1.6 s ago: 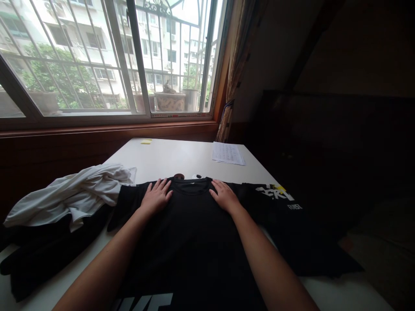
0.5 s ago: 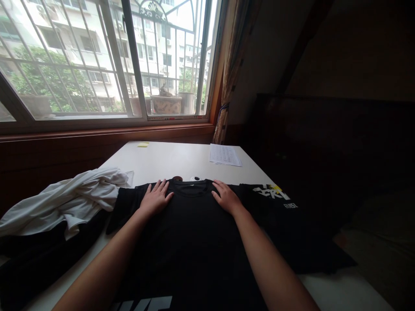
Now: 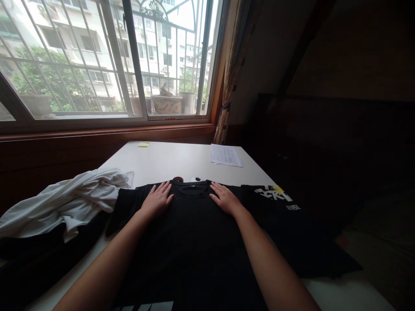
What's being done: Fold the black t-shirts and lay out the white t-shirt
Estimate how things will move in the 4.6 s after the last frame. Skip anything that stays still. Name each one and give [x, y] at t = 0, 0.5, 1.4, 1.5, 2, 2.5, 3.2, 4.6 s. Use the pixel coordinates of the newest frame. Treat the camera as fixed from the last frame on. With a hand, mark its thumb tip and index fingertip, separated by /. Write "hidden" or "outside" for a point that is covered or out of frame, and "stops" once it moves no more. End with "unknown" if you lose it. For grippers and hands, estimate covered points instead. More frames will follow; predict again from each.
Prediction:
left hand: [173, 195]/[173, 185] [172, 194]/[170, 184] [175, 180]/[174, 181] [173, 179]/[174, 180] [170, 177]/[170, 178] [173, 182]/[171, 174] [170, 181]/[168, 175] [169, 198]/[166, 186]
right hand: [211, 195]/[209, 185] [212, 193]/[211, 185] [214, 192]/[212, 185] [214, 192]/[212, 185] [214, 192]/[212, 186] [214, 192]/[212, 185] [201, 205]/[197, 192] [211, 198]/[212, 186]

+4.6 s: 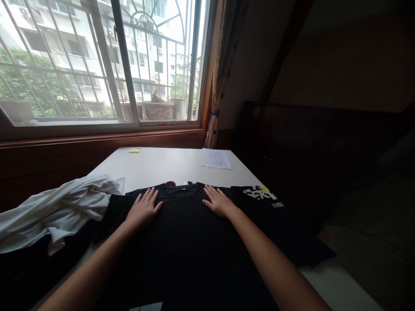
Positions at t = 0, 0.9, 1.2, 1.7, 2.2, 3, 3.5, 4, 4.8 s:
right hand: [203, 200]/[203, 188] [251, 203]/[261, 204] [252, 204]/[258, 205] [255, 194]/[259, 191] [233, 198]/[229, 190] [240, 219]/[234, 214] [248, 228]/[244, 225] [241, 223]/[241, 222] [243, 227]/[242, 224]

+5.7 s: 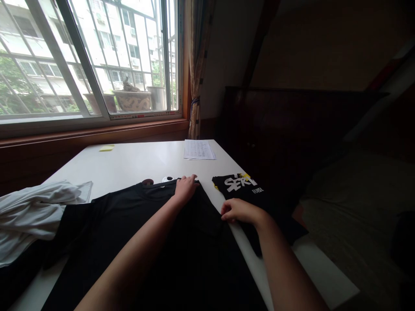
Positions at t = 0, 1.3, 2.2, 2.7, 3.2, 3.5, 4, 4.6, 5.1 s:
black Nike t-shirt: [157, 252] [158, 250] [157, 249] [157, 248] [159, 248] [163, 249] [160, 244] [159, 246] [165, 249]
left hand: [197, 184]/[197, 178] [203, 199]/[207, 193] [194, 192]/[202, 187] [196, 184]/[197, 173] [202, 181]/[199, 173] [203, 182]/[202, 175] [204, 190]/[209, 187] [207, 196]/[210, 184] [186, 220]/[192, 201]
right hand: [223, 219]/[222, 217] [217, 224]/[222, 226] [215, 222]/[222, 226] [214, 221]/[222, 225] [215, 220]/[222, 224] [216, 224]/[223, 223] [214, 214]/[213, 209] [214, 223]/[217, 217] [216, 224]/[218, 217]

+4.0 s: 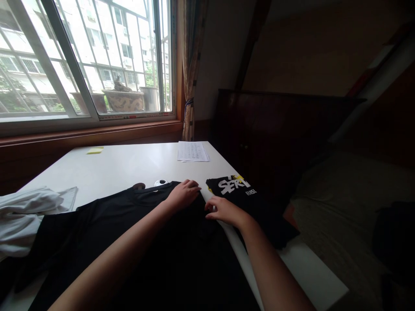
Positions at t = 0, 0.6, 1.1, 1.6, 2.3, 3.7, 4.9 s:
black Nike t-shirt: [151, 253] [150, 256] [156, 259] [149, 268] [141, 275] [133, 282] [149, 266]
left hand: [197, 194]/[202, 190] [201, 199]/[203, 187] [179, 226]/[185, 206] [53, 235]/[56, 218] [43, 240]/[35, 216] [74, 260]/[88, 241] unknown
right hand: [207, 218]/[206, 212] [207, 228]/[210, 221] [210, 229]/[211, 221] [203, 217]/[211, 219] [201, 214]/[211, 217] [110, 194]/[111, 196] [104, 201]/[102, 195]

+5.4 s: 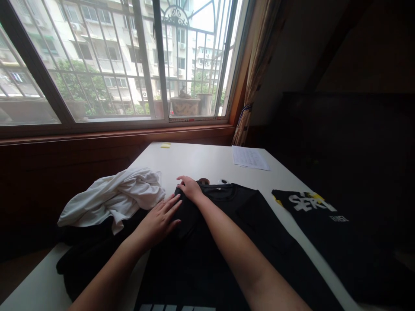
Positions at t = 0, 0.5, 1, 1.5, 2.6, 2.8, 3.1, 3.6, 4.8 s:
black Nike t-shirt: [219, 252] [218, 250] [218, 247] [218, 248] [222, 258] [222, 260] [224, 260] [222, 254] [218, 242]
left hand: [178, 220]/[183, 204] [186, 229]/[190, 211] [187, 226]/[194, 213] [192, 230]/[194, 211] [193, 227]/[193, 211] [196, 227]/[196, 212] [197, 227]/[196, 208] [195, 211]/[194, 196] [195, 193]/[193, 182]
right hand: [179, 186]/[176, 180] [177, 185]/[178, 178] [178, 185]/[178, 179] [178, 184]/[178, 181] [256, 217]/[256, 204] [254, 218]/[254, 204] [254, 216]/[254, 201] [247, 202]/[248, 190] [239, 186]/[242, 178]

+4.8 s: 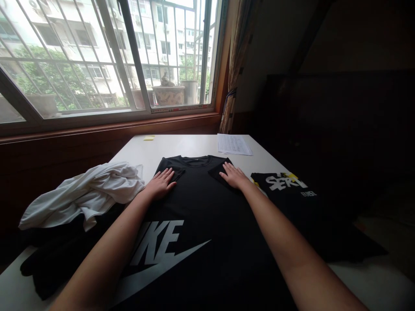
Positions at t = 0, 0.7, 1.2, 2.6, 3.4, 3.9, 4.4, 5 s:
black Nike t-shirt: [199, 226] [199, 227] [201, 235] [201, 235] [202, 237] [218, 236] [244, 243] [243, 243]
left hand: [176, 183]/[175, 172] [176, 182]/[175, 171] [182, 188]/[182, 177] [150, 262]/[158, 235] [151, 262]/[158, 234] [170, 290]/[176, 255] [192, 305]/[209, 280] [165, 206]/[166, 191]
right hand: [220, 173]/[223, 164] [218, 185]/[218, 173] [235, 236]/[227, 210] [254, 238]/[246, 216] outside/[283, 263] [330, 252]/[316, 232] [343, 231]/[338, 221] [364, 246]/[365, 230]

